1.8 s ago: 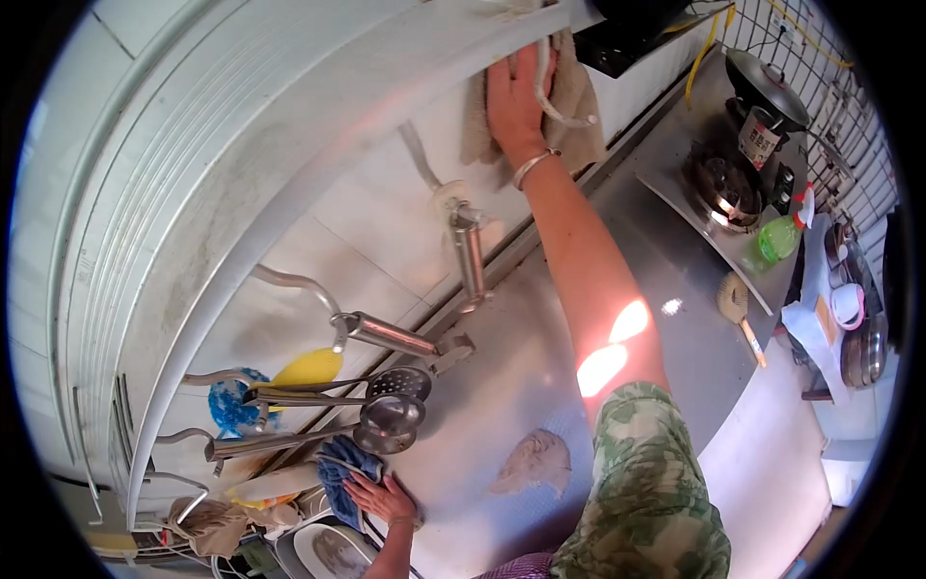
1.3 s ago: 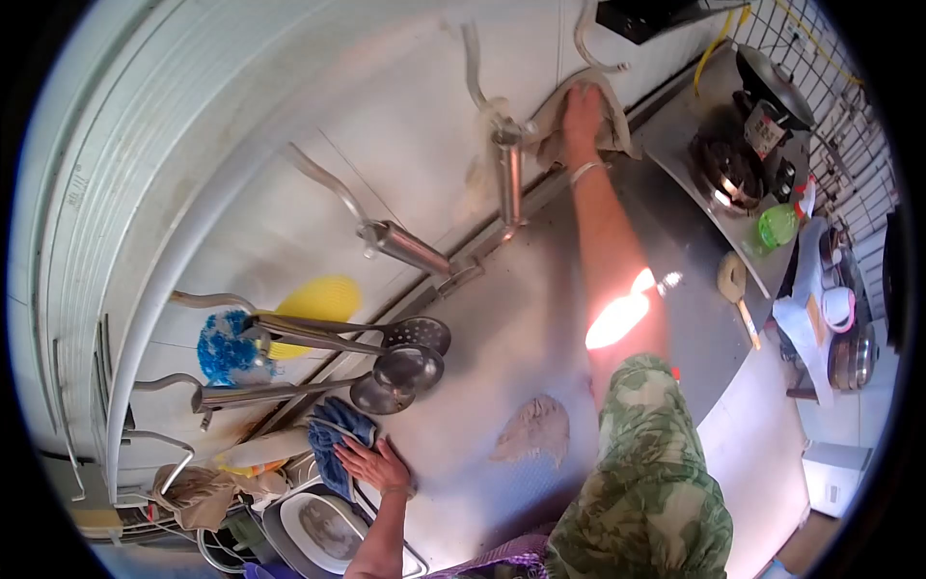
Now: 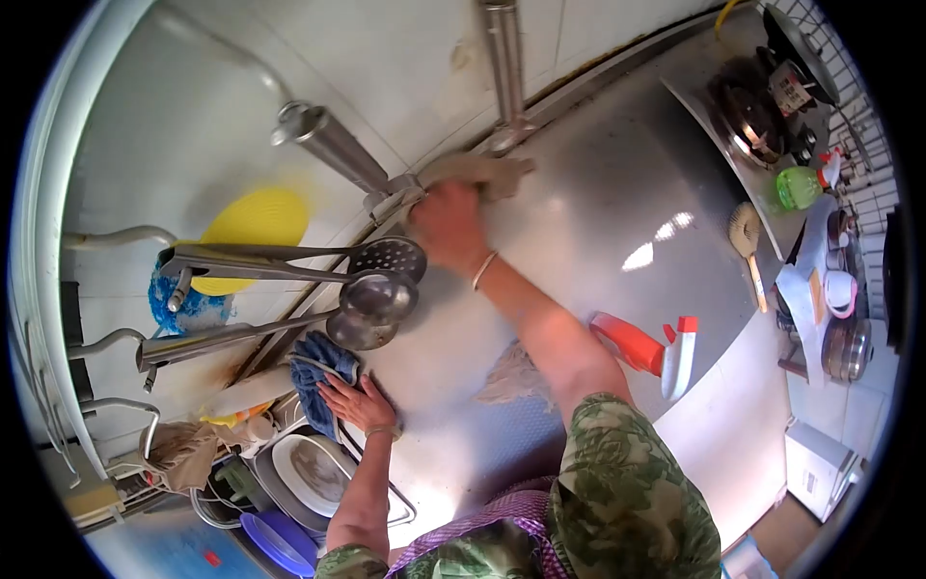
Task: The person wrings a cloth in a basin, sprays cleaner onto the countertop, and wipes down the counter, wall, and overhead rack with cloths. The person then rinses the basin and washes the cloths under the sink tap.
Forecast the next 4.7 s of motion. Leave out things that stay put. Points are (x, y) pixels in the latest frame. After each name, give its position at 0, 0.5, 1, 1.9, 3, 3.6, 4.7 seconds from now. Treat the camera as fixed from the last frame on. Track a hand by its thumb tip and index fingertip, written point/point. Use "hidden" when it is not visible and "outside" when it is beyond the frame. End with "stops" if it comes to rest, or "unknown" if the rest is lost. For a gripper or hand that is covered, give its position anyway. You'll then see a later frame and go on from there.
large beige cloth: (469, 182) (481, 184) (448, 267) (388, 378) (505, 474) (514, 400) (492, 481)
small frayed brown rag: (512, 376) (512, 376) (512, 376) (512, 376) (512, 376) hidden (374, 425)
left hand: (363, 375)/(325, 374) (366, 373)/(325, 374) (360, 379)/(325, 378) (305, 387)/(311, 385) (481, 436)/(455, 415) (415, 435)/(392, 418) (376, 446)/(342, 442)
right hand: (434, 215)/(437, 204) (446, 202)/(448, 183) (402, 307)/(398, 297) (371, 406)/(368, 402) (526, 486)/(506, 473) (516, 413)/(503, 391) (482, 507)/(458, 505)

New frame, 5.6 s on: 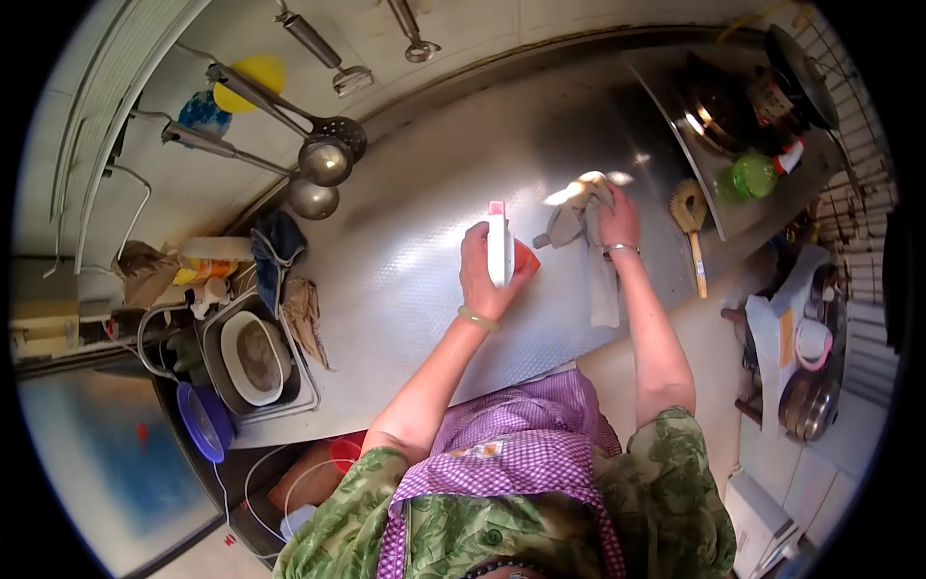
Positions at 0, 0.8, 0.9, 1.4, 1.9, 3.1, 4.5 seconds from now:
large beige cloth: (586, 229) (448, 155) (490, 131) (553, 110) (610, 177) (508, 106) (491, 366)
red spray bottle: (509, 255) (357, 316) (358, 314) (363, 309) (363, 313) (363, 310) (479, 182)
left hand: (528, 269)/(497, 232) (374, 310)/(338, 302) (373, 309)/(337, 300) (374, 304)/(343, 295) (371, 306)/(347, 297) (374, 304)/(343, 295) (488, 179)/(456, 155)
right hand: (601, 206)/(601, 185) (431, 145)/(418, 134) (482, 122)/(473, 110) (541, 101)/(550, 88) (620, 156)/(629, 149) (522, 120)/(511, 103) (505, 365)/(483, 347)

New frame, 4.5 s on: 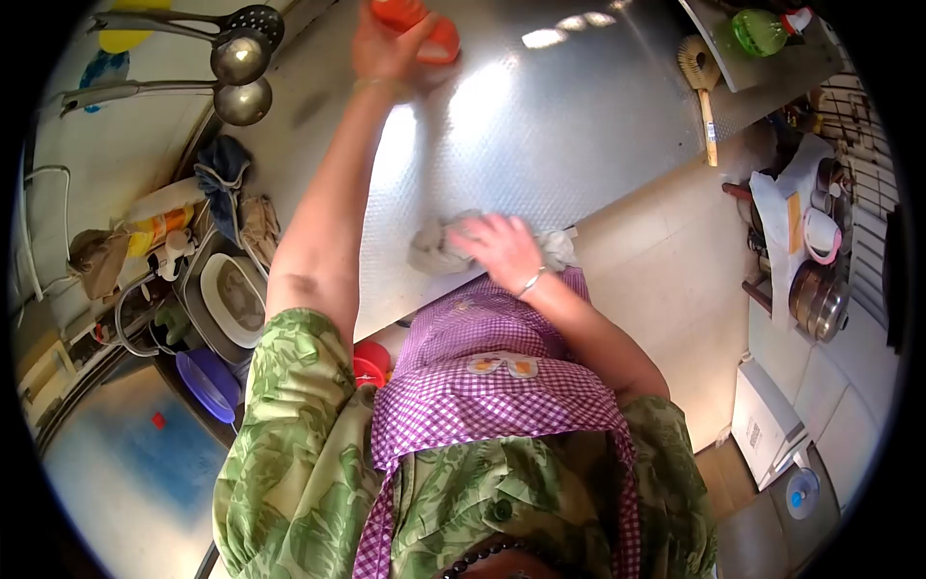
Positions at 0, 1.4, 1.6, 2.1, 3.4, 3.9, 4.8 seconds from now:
large beige cloth: (477, 243) (567, 135) (567, 135) (567, 135) (635, 91) (643, 72) (317, 337)
wooden scrub brush: (702, 83) (702, 83) (699, 81) outside (595, 7) stops
left hand: (429, 20)/(387, 4) (352, 292)/(357, 288) (357, 299)/(362, 295) (407, 291)/(407, 285) (443, 376)/(444, 370) (415, 380)/(415, 374) (306, 429)/(267, 439)
right hand: (492, 238)/(462, 221) (625, 136)/(633, 108) (709, 138)/(724, 135) (615, 63)/(628, 49) (594, 27)/(575, 1) (636, 83)/(628, 44) (284, 353)/(275, 341)

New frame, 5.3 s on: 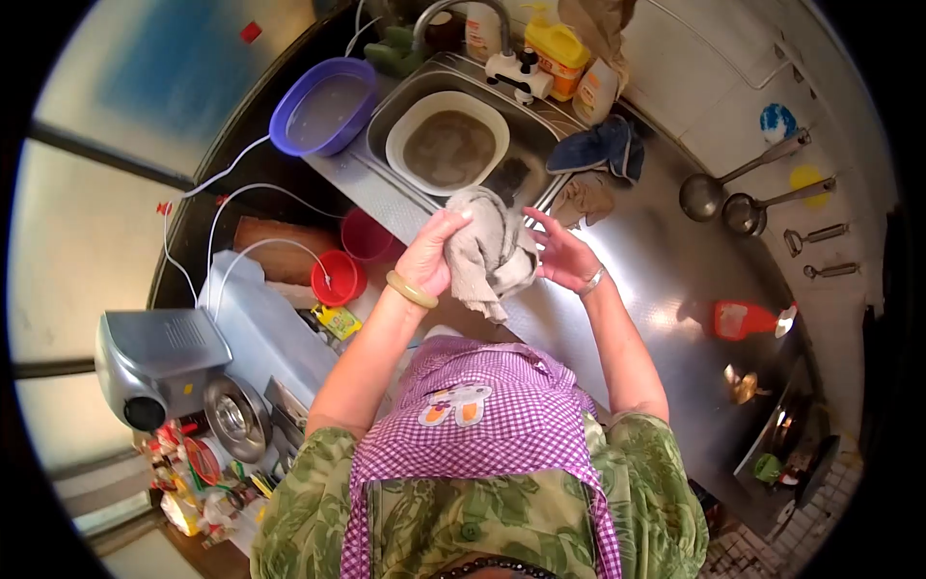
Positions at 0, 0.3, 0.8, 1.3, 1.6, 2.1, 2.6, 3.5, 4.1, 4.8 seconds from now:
large beige cloth: (489, 249) (492, 216) (481, 144) (428, 132) (420, 134) (465, 157) (438, 121) (437, 144) (413, 129) (442, 153)
left hand: (467, 213)/(482, 205) (470, 172)/(478, 163) (398, 121)/(408, 107) (379, 92)/(401, 90) (380, 80)/(402, 80) (439, 145)/(445, 113) (433, 115)/(433, 106) (411, 121)/(409, 116) (420, 105)/(442, 110) (425, 126)/(434, 146)
right hand: (548, 224)/(523, 214) (561, 220)/(559, 212) (541, 141)/(539, 134) (496, 136)/(510, 119) (438, 147)/(454, 123) (464, 151)/(473, 139) (438, 117)/(440, 104) (457, 152)/(471, 151) (395, 135)/(407, 129) (439, 145)/(455, 143)

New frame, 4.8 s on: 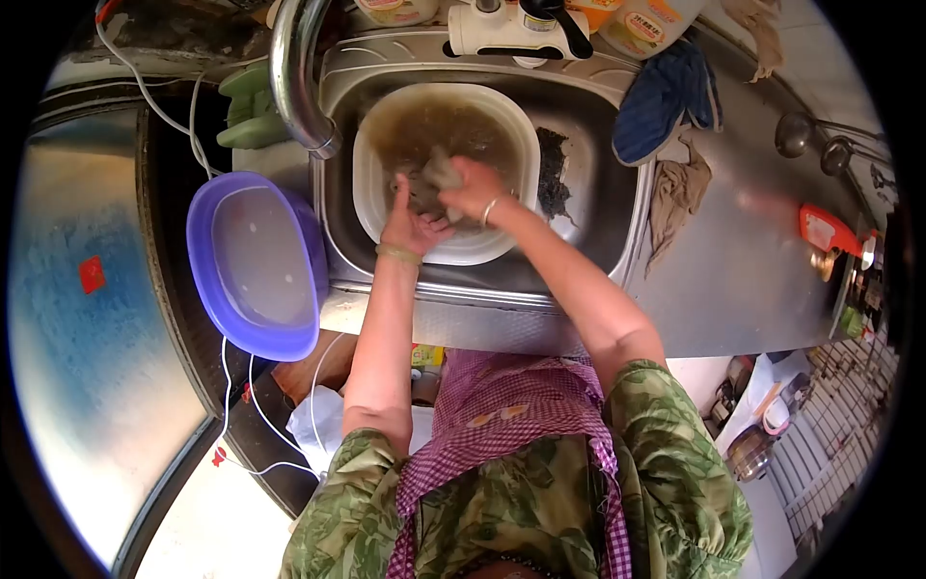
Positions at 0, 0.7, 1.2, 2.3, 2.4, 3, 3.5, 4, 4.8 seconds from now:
large beige cloth: (437, 182) (462, 234) (461, 228) (465, 249) (459, 254) (456, 213) (390, 245) (418, 239) (417, 237)
white plastic basin: (446, 174) (446, 174) (446, 174) (446, 174) (446, 174) (446, 174) (456, 157) stops
left hand: (398, 178)/(422, 183) (426, 212)/(462, 206) (472, 254)/(483, 226) (456, 260)/(486, 234) (452, 268)/(483, 238) (506, 231)/(487, 210) (409, 268)/(374, 247) (419, 269)/(386, 241) (417, 266)/(388, 242)
right hand: (440, 196)/(453, 169) (446, 187)/(449, 168) (458, 211)/(440, 180) (440, 204)/(424, 184) (438, 205)/(430, 184) (439, 196)/(441, 174) (528, 168)/(537, 158) stops

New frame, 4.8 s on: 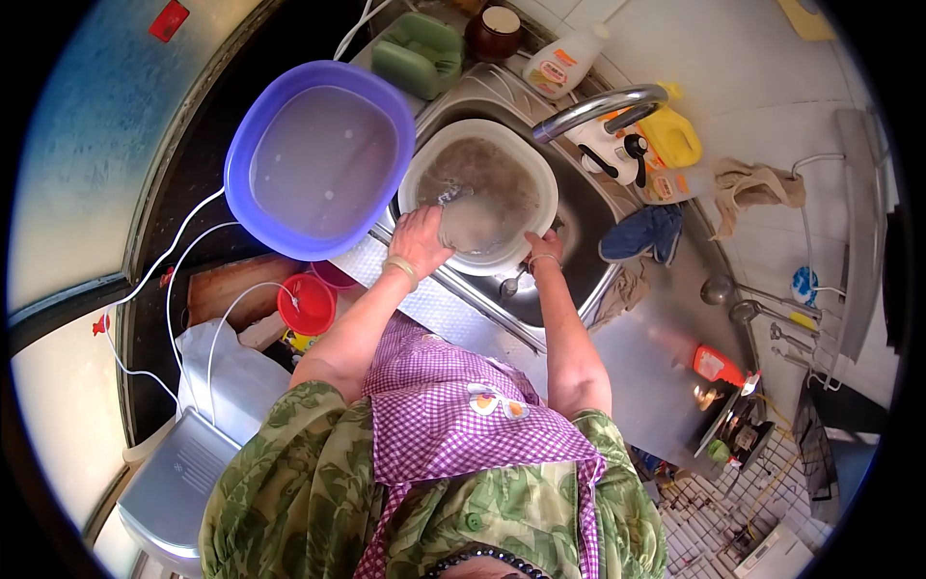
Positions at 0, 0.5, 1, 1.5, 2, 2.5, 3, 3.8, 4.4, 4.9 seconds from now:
large beige cloth: (466, 224) (464, 223) (464, 224) (463, 223) (465, 221) (463, 222) (451, 226) (420, 249) (424, 253) (385, 259)
white plastic basin: (477, 195) (501, 195) (524, 200) (512, 212) (513, 213) (503, 211) (499, 208) (484, 191) (516, 224) (503, 204)
left hand: (449, 244)/(442, 215) (449, 245)/(441, 215) (445, 245)/(438, 215) (447, 244)/(441, 218) (451, 243)/(443, 215) (452, 244)/(444, 213) (455, 246)/(441, 213) (432, 281)/(412, 232) (432, 290)/(418, 239) (398, 299)/(380, 246)
right hand: (526, 234)/(531, 228) (537, 195)/(545, 192) (535, 195)/(542, 188) (592, 207)/(595, 207) (665, 164)/(660, 167) (526, 251)/(531, 247) (525, 260)/(524, 254) (506, 262)/(508, 252) (541, 277)/(542, 268) (510, 278)/(506, 271)

